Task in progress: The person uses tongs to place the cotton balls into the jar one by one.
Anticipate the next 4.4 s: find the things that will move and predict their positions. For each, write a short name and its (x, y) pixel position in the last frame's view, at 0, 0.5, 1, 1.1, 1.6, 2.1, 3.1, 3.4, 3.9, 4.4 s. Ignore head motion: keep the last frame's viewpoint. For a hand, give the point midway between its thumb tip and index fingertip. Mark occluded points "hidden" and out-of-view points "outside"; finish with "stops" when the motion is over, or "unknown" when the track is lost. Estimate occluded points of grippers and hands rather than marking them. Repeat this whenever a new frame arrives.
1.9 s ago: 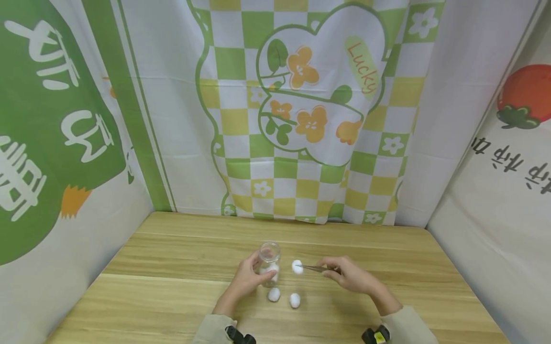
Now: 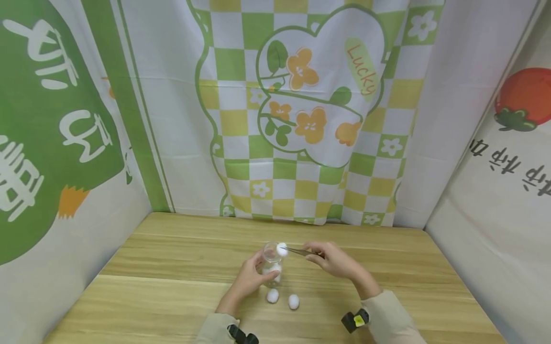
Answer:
metal tongs: (300, 251) (298, 251) (295, 251) (295, 251) (294, 252) (294, 253) (303, 257) (304, 258) (306, 264) (308, 271)
right hand: (294, 253) (290, 253) (288, 252) (288, 252) (287, 253) (287, 253) (296, 258) (297, 259) (299, 264) (300, 271)

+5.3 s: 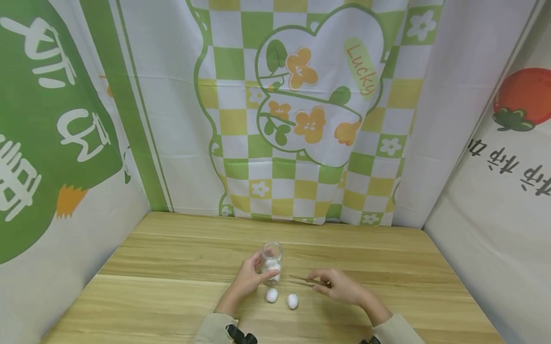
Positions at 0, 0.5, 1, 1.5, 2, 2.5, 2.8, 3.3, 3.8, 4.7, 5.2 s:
metal tongs: (309, 282) (310, 289) (311, 295) (310, 300) (310, 302) (309, 300) (309, 298) (311, 293) (312, 288) (312, 275) (311, 268)
white cotton ball: (293, 301) (293, 301) (293, 301) (293, 301) (293, 301) (293, 301) (292, 300) (293, 294) (293, 288) (292, 274) (290, 267)
right hand: (301, 282) (302, 288) (303, 295) (303, 298) (302, 302) (303, 301) (303, 298) (305, 293) (305, 288) (305, 275) (303, 269)

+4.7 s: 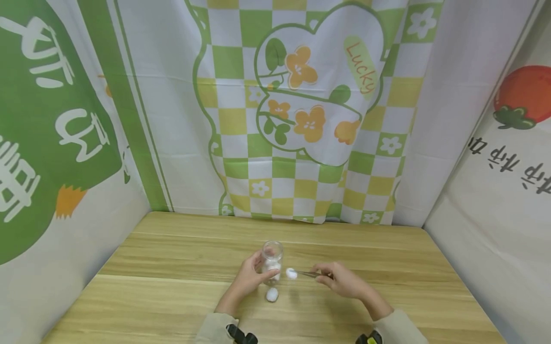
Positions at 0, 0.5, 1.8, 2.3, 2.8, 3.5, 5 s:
metal tongs: (312, 274) (311, 267) (304, 251) (300, 249) (296, 247) (294, 252) (303, 262)
white cotton ball: (292, 273) (290, 266) (283, 250) (278, 247) (276, 247) (275, 251) hidden
right hand: (305, 275) (303, 269) (296, 252) (293, 251) (290, 250) (288, 252) (297, 262)

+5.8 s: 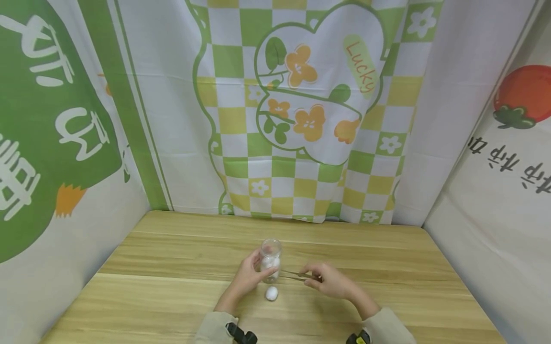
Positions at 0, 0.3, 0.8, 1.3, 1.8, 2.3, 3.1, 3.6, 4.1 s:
metal tongs: (301, 276) (300, 278) (295, 284) (291, 289) (291, 289) (289, 292) (293, 289) (296, 288) (299, 285)
right hand: (293, 277) (293, 279) (289, 284) (286, 288) (286, 289) (284, 292) (288, 288) (292, 288) (293, 285)

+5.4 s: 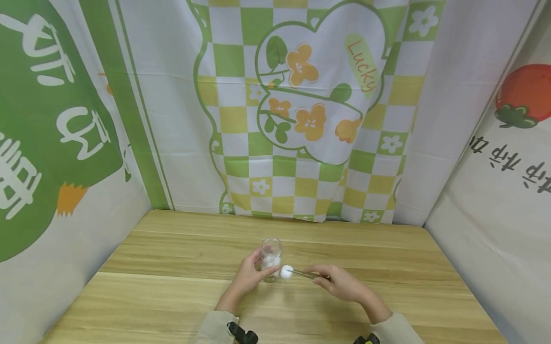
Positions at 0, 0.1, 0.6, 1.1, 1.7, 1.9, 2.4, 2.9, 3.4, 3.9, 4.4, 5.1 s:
metal tongs: (308, 274) (309, 273) (311, 268) (310, 262) (307, 254) (305, 251) (301, 248) (298, 249) (295, 250) (295, 250) (300, 250) (308, 255)
white cotton ball: (287, 271) (288, 269) (288, 264) (287, 257) (285, 249) (282, 246) (279, 243) (275, 244) (274, 245) hidden hidden hidden
right hand: (300, 273) (300, 273) (301, 267) (301, 262) (299, 254) (297, 251) (293, 248) (288, 248) (286, 249) (286, 249) (290, 249) (300, 257)

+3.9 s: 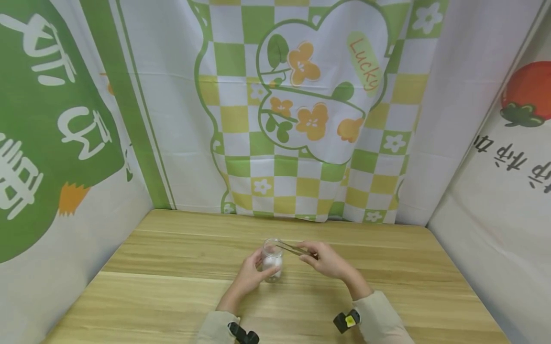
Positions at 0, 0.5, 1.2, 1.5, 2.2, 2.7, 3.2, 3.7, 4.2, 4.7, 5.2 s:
metal tongs: (297, 250) (302, 250) (309, 255) (313, 257) (324, 269) (327, 274) (325, 281) (317, 282) stops
right hand: (288, 250) (292, 250) (302, 257) (306, 260) (313, 268) (313, 267) (311, 271) (308, 274) (305, 277) stops

